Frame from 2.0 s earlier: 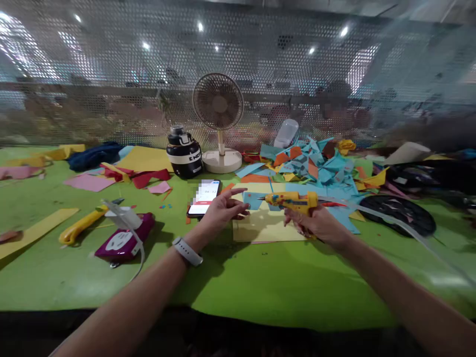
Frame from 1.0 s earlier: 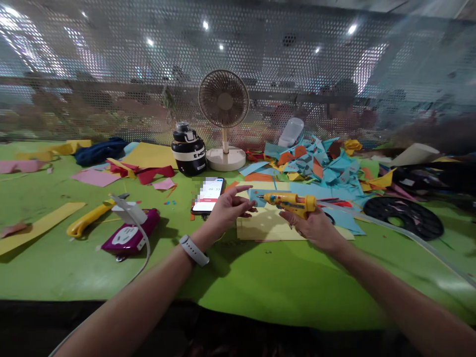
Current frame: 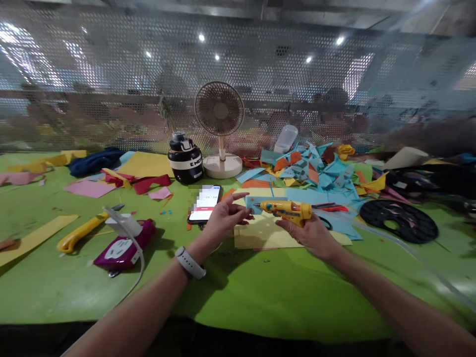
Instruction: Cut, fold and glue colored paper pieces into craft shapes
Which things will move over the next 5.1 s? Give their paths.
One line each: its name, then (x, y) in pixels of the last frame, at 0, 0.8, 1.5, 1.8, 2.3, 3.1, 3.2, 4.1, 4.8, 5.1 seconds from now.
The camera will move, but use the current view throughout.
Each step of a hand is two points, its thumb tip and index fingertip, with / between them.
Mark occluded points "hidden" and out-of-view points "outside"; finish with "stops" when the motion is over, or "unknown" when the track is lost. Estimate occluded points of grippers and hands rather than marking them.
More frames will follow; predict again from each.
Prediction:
yellow hot glue gun: (292, 210) (291, 210) (292, 217) (291, 220) (291, 218) (291, 219) (291, 219) (285, 231) (287, 231) (289, 230)
right hand: (275, 219)/(272, 211) (275, 219)/(271, 213) (274, 224)/(272, 220) (272, 227)/(275, 227) (274, 225)/(274, 222) (273, 225)/(278, 227) (273, 225)/(278, 226) (287, 229)/(288, 234) (291, 227)/(291, 233) (287, 228)/(291, 233)

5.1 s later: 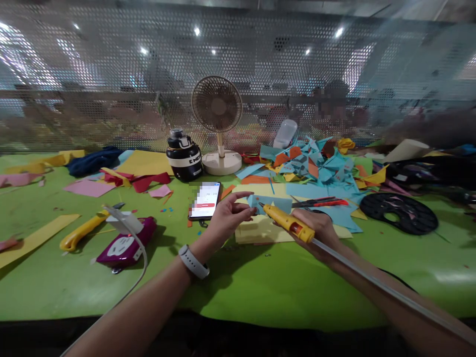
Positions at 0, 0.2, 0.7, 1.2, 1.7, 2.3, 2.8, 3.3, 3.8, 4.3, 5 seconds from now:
yellow hot glue gun: (289, 224) (289, 224) (290, 224) (289, 224) (290, 224) (291, 224) (296, 218) (374, 200) (382, 213) (380, 211) (384, 215)
notched light blue paper strip: (269, 203) (268, 203) (269, 202) (270, 203) (270, 203) (269, 203) (266, 202) (254, 190) stops
left hand: (260, 208)/(253, 196) (260, 208)/(253, 195) (259, 208)/(252, 195) (258, 209)/(253, 195) (259, 210)/(253, 195) (260, 210)/(253, 195) (258, 208)/(251, 194) (243, 195)/(234, 186) stops
right hand: (288, 223)/(292, 227) (287, 224)/(292, 228) (288, 224)/(294, 230) (287, 225)/(294, 230) (288, 225)/(297, 231) (287, 225)/(297, 231) (290, 219)/(299, 224) (352, 201)/(373, 202) (384, 219)/(390, 217) (361, 207)/(376, 202) (349, 201)/(355, 189)

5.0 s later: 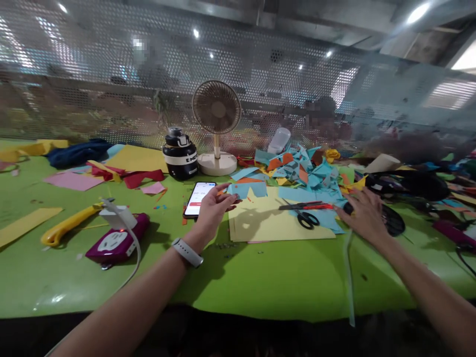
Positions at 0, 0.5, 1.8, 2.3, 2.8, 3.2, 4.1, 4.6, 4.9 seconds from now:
right hand: (333, 203)/(339, 193) (246, 210)/(254, 199) (291, 202)/(286, 200) unknown

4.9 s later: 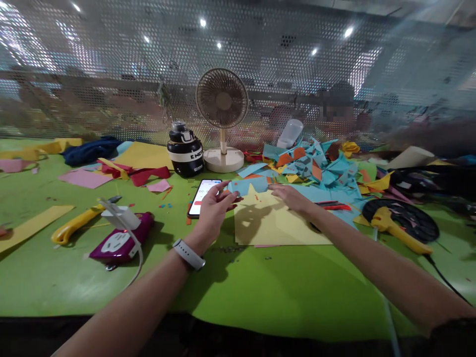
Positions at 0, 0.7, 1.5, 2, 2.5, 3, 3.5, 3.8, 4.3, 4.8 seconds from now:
yellow hot glue gun: (390, 224) (389, 226) (403, 227) (390, 230) (384, 228) (395, 230) stops
right hand: (271, 193)/(261, 195) (396, 243)/(397, 219) (404, 228)/(407, 233) (393, 226)/(393, 221) (370, 214)/(369, 212) (316, 208)/(315, 193) (252, 213)/(259, 199) (263, 200)/(260, 200) (257, 212)/(259, 200) (267, 198)/(262, 196)

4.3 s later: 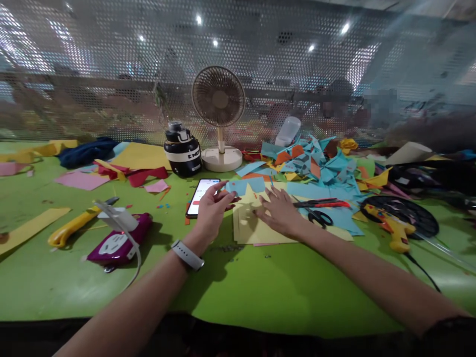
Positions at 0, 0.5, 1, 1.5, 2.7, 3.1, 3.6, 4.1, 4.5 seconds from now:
notched light blue paper strip: (246, 186) (244, 182) (236, 179) (238, 180) (260, 186) (261, 187) (269, 192) (267, 199) (267, 198)
left hand: (238, 192)/(228, 183) (236, 187)/(227, 183) (230, 185)/(221, 181) (231, 185)/(222, 182) (263, 187)/(252, 186) (262, 188)/(252, 186) (263, 194)/(255, 188) (265, 196)/(257, 192) (265, 198)/(257, 193)
right hand: (256, 210)/(258, 198) (265, 196)/(260, 194) (267, 199)/(263, 192) (269, 194)/(262, 192) (267, 199)/(258, 184) (263, 204)/(257, 182) (273, 191)/(266, 174) stops

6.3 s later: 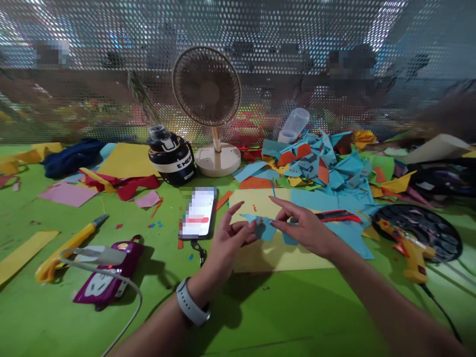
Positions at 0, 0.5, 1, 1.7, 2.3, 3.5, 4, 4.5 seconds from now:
yellow hot glue gun: (410, 250) (410, 250) (385, 245) (343, 236) (310, 234) stops
notched light blue paper strip: (272, 229) (268, 221) (273, 224) (269, 219) stops
right hand: (272, 221)/(266, 198) (413, 231)/(423, 247) unknown

